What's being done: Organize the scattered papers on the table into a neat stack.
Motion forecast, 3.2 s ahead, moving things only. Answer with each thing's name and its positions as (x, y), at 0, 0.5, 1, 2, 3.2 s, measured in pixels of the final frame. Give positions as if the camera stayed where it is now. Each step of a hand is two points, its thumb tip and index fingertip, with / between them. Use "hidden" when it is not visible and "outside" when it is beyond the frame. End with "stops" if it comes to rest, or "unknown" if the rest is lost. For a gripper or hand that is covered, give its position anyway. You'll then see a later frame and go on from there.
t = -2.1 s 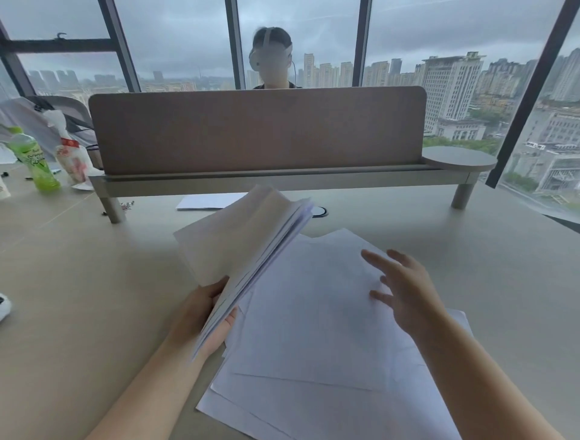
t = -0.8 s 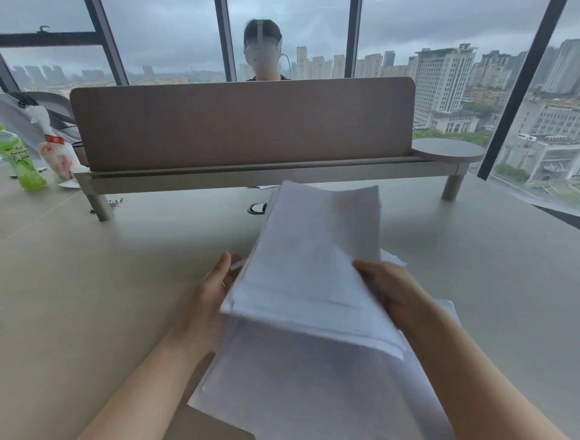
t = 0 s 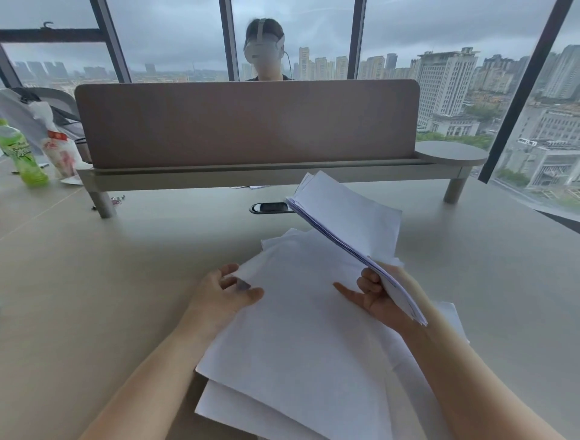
stack of white papers: (355, 231) (341, 234) (307, 283) (324, 262) (310, 297)
few white paper sheets: (297, 331) (288, 314) (254, 261) (244, 247) (216, 283)
left hand: (270, 294)/(242, 266) (247, 291)/(251, 282) (243, 281)/(246, 262) (247, 280)/(249, 282) (227, 257)/(254, 265)
right hand: (362, 267)/(373, 268) (361, 260)/(356, 269) (344, 268)/(338, 265) (366, 251)/(363, 257) (354, 261)/(339, 258)

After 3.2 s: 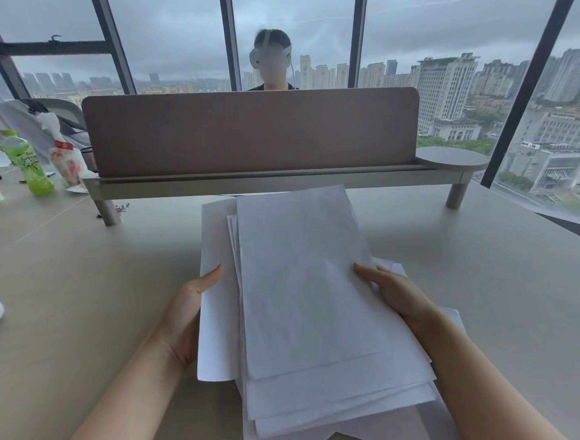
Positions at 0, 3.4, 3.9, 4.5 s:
stack of white papers: (313, 304) (228, 246) (231, 251) (192, 242)
bunch of white paper sheets: (323, 386) (323, 386) (313, 321) (351, 319)
left hand: (230, 265)/(257, 272) (212, 271)/(232, 280) (213, 274)/(233, 283) (187, 270)/(219, 255)
right hand: (356, 267)/(342, 264) (384, 236)/(394, 252) (369, 251)/(378, 259) (370, 286)/(372, 283)

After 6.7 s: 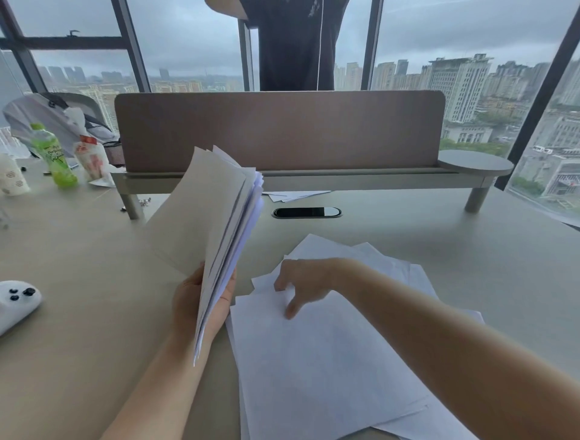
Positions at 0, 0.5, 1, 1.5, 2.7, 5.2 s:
stack of white papers: (210, 234) (221, 236) (229, 238) (236, 239) (215, 239) (243, 246)
bunch of white paper sheets: (322, 363) (339, 357) (397, 291) (329, 297) (366, 263) hidden
bunch of white paper sheets: hidden hidden hidden hidden (333, 356) (363, 283)
right hand: (285, 316)/(298, 297) (316, 295)/(329, 280) (431, 267)/(425, 267) (388, 283)/(381, 280) (415, 266)/(411, 260) (405, 278)/(399, 276)

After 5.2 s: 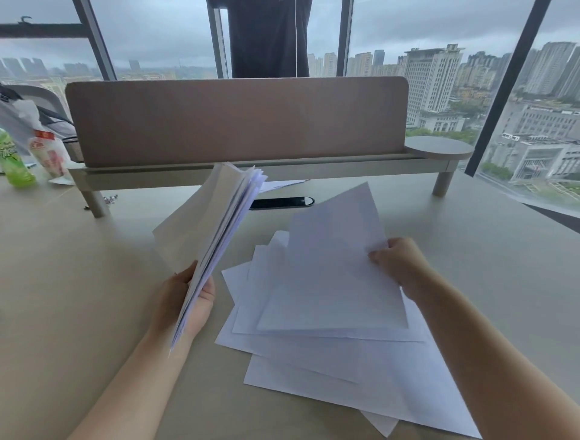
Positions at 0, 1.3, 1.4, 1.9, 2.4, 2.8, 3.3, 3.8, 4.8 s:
stack of white papers: (210, 238) (209, 231) (209, 232) (226, 242) (235, 246) (262, 273) (277, 282) (259, 264) (215, 239)
bunch of white paper sheets: (333, 268) (340, 283) (331, 270) (311, 297) (298, 308) (340, 271) (341, 276) hidden hidden
white paper sheet: (385, 381) (385, 381) (385, 381) (385, 381) (385, 381) (385, 381) (385, 381) (351, 350) (328, 271)
left hand: (202, 257)/(204, 251) (195, 267)/(197, 270) (196, 265)/(199, 266) (198, 260)/(203, 269) (205, 260)/(205, 257) (215, 262)/(221, 251) (223, 257)/(229, 243) (222, 260)/(228, 258) (198, 259)/(201, 256)
right hand: (373, 261)/(368, 260) (334, 240)/(340, 246) (354, 239)/(354, 245) (367, 274)/(362, 276) (325, 283)/(324, 281) (341, 270)/(335, 265) (319, 249)/(306, 263) (333, 236)/(339, 262) (373, 273)/(366, 271)

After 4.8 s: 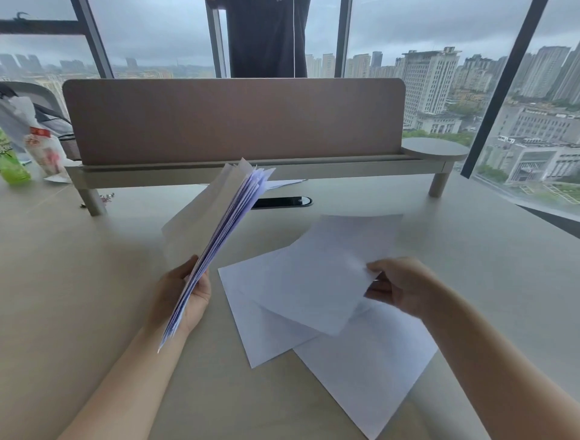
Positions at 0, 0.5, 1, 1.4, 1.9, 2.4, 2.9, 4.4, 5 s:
stack of white papers: (213, 238) (247, 252) (253, 256) (262, 257) (259, 259) (284, 289) (287, 293) (321, 278) (316, 275)
white paper sheet: (324, 270) (304, 293) (313, 293) (303, 317) (348, 344) (360, 277) hidden hidden hidden
white paper sheet: (263, 318) (263, 318) (303, 317) (294, 326) (338, 348) hidden hidden hidden hidden
white paper sheet: (370, 363) (370, 363) (370, 363) (370, 363) (370, 363) (387, 318) hidden hidden hidden
left hand: (196, 258)/(199, 255) (222, 251)/(226, 259) (229, 264)/(237, 265) (229, 264)/(239, 268) (225, 262)/(230, 257) (236, 271)/(243, 260) (242, 267)/(241, 248) (243, 171)/(243, 157) (226, 160)/(224, 151)
right hand: (369, 272)/(362, 271) (358, 285)/(366, 299) (377, 261)/(370, 272) (345, 284)/(339, 281) (350, 288)/(370, 277) (362, 273)/(353, 275) (343, 269)/(327, 260) (467, 139)/(420, 169) (367, 245)/(363, 241)

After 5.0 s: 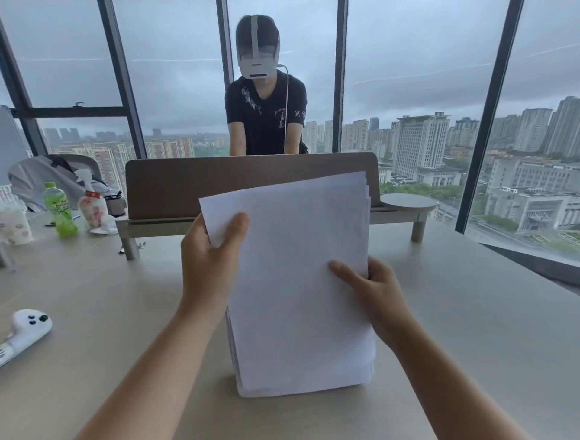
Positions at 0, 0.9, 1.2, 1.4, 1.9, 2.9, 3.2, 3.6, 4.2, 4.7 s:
stack of white papers: (297, 283) (302, 257) (299, 265) (299, 259) (298, 267) (301, 275) (302, 275) (298, 271) (298, 270) (296, 276)
left hand: (244, 214)/(244, 209) (271, 255)/(272, 252) (267, 270)/(267, 263) (266, 256)/(264, 252) (261, 228)/(240, 204) (269, 218)/(265, 195) (265, 219)/(261, 199) (254, 207)/(234, 186) (266, 251)/(270, 246) (266, 262)/(273, 262)
right hand: (333, 266)/(332, 265) (334, 267)/(329, 270) (332, 269)/(331, 264) (334, 259)/(329, 269) (336, 235)/(347, 219) (338, 218)/(341, 201) (340, 215)/(346, 204) (336, 231)/(340, 225) (328, 260)/(325, 260) (330, 266)/(322, 269)

